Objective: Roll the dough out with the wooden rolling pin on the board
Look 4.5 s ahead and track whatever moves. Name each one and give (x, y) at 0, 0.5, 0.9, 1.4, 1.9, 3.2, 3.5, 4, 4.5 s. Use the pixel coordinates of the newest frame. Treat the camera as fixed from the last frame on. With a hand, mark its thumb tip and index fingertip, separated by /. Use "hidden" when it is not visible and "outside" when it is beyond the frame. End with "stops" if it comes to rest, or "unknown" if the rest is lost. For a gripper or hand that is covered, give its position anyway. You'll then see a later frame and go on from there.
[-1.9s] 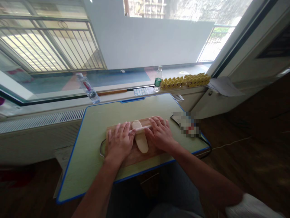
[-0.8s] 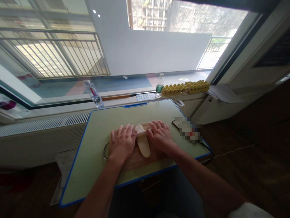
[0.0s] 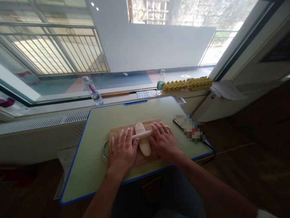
wooden rolling pin: (142, 135) (140, 130) (141, 130) (143, 140) (139, 129) (142, 128) (141, 134) (141, 128) (143, 132)
left hand: (137, 138)/(131, 128) (135, 126)/(132, 122) (136, 132)/(131, 125) (137, 148)/(132, 135) (135, 126)/(131, 121) (138, 121)/(134, 116) (137, 136)/(132, 126) (137, 120)/(134, 116) (138, 132)/(133, 124)
right hand: (150, 136)/(151, 125) (147, 126)/(149, 120) (146, 130)/(148, 121) (150, 145)/(153, 130) (144, 125)/(148, 118) (148, 125)/(150, 119) (149, 138)/(153, 126) (147, 124)/(150, 118) (149, 137)/(153, 125)

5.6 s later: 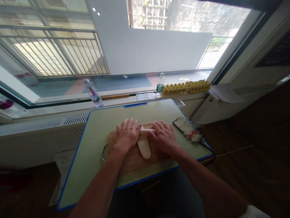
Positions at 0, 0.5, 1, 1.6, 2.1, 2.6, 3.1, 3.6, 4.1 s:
left hand: (140, 125)/(136, 121) (142, 121)/(138, 118) (140, 134)/(136, 125) (142, 131)/(138, 123) (145, 123)/(141, 118) (143, 129)/(139, 122) (142, 133)/(139, 124) (145, 124)/(142, 120) (143, 130)/(141, 123)
right hand: (149, 131)/(153, 124) (150, 128)/(154, 122) (150, 144)/(155, 130) (150, 143)/(155, 130) (151, 133)/(156, 124) (150, 143)/(155, 130) (149, 146)/(154, 132) (150, 135)/(156, 126) (150, 139)/(155, 128)

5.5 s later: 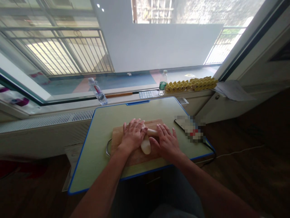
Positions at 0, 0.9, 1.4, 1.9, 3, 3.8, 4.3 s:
wooden rolling pin: (149, 131) (151, 127) (147, 133) (149, 131) (140, 146) (137, 145) (146, 151)
left hand: (145, 128)/(144, 122) (149, 122)/(147, 118) (145, 135)/(143, 124) (147, 130)/(145, 122) (137, 154)/(134, 144) (135, 152)/(132, 141) (151, 166)/(146, 148)
right hand: (150, 137)/(156, 125) (153, 128)/(157, 121) (151, 144)/(156, 130) (152, 136)/(157, 126) (142, 130)/(143, 122) (137, 128)/(139, 120) (150, 133)/(149, 124)

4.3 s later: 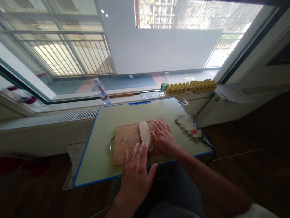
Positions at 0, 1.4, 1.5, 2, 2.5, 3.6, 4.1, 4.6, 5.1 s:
wooden rolling pin: (148, 148) (139, 138) (141, 140) (139, 134) (141, 138) (139, 132) (138, 130) (140, 135) (138, 129)
left hand: (153, 162)/(148, 145) (133, 137)/(132, 130) (136, 141)/(134, 133) (132, 131)/(131, 126) (135, 139)/(133, 132) (136, 129)/(132, 124) (133, 126)/(131, 123) (136, 135)/(132, 128) (132, 124)/(129, 121)
right hand: (151, 131)/(151, 123) (144, 127)/(146, 121) (148, 132)/(150, 124) (143, 122)/(146, 115) (148, 125)/(150, 119) (142, 121)/(145, 114) (138, 118)/(141, 114) (146, 125)/(149, 121) (141, 117)/(143, 115)

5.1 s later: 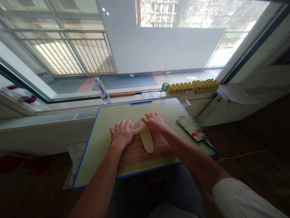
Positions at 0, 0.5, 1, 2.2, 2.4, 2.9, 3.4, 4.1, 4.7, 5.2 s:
wooden rolling pin: (138, 130) (139, 136) (136, 129) (137, 125) (138, 126) (139, 126) (139, 127) (147, 125) (157, 124) (158, 124)
left hand: (132, 125)/(130, 121) (136, 137)/(131, 129) (131, 124)/(129, 121) (133, 117)/(132, 117) (133, 119)/(132, 118) (134, 123)/(133, 119) (134, 125)/(133, 121) (138, 126)/(139, 112) (143, 126)/(143, 123) (146, 125)/(143, 124)
right hand: (142, 118)/(144, 116) (147, 126)/(148, 124) (138, 116)/(142, 114) (140, 111)/(144, 111) (140, 114)/(143, 113) (140, 118)/(145, 113) (142, 121)/(146, 113) (157, 134)/(158, 133) (162, 133)/(162, 131) (163, 133)/(163, 132)

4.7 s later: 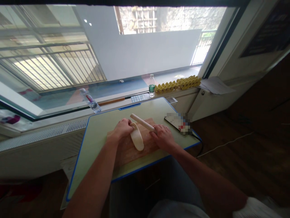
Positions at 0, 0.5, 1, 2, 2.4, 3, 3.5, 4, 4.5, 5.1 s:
wooden rolling pin: (145, 124) (147, 124) (148, 122) (135, 134) (132, 136) (134, 133) (134, 132) (134, 136) (134, 133) (134, 130)
flat oval piece of dough: (137, 137) (136, 136) (131, 129) (141, 141) stops
left hand: (133, 128)/(133, 126) (133, 126)/(131, 126) (133, 130)/(133, 127) (140, 156)/(143, 151) (133, 144)/(132, 139) (129, 130)/(129, 127) (129, 130)/(128, 126) (129, 134)/(128, 128) (130, 128)/(128, 124) (130, 125)/(128, 122)
right hand: (151, 131)/(152, 130) (153, 132)/(153, 130) (153, 130)/(154, 130) (146, 138)/(145, 133) (144, 138)/(142, 133) (141, 122)/(143, 117) (140, 122)/(143, 115) (140, 126)/(142, 119) (139, 124)/(142, 118) (138, 118)/(141, 114)

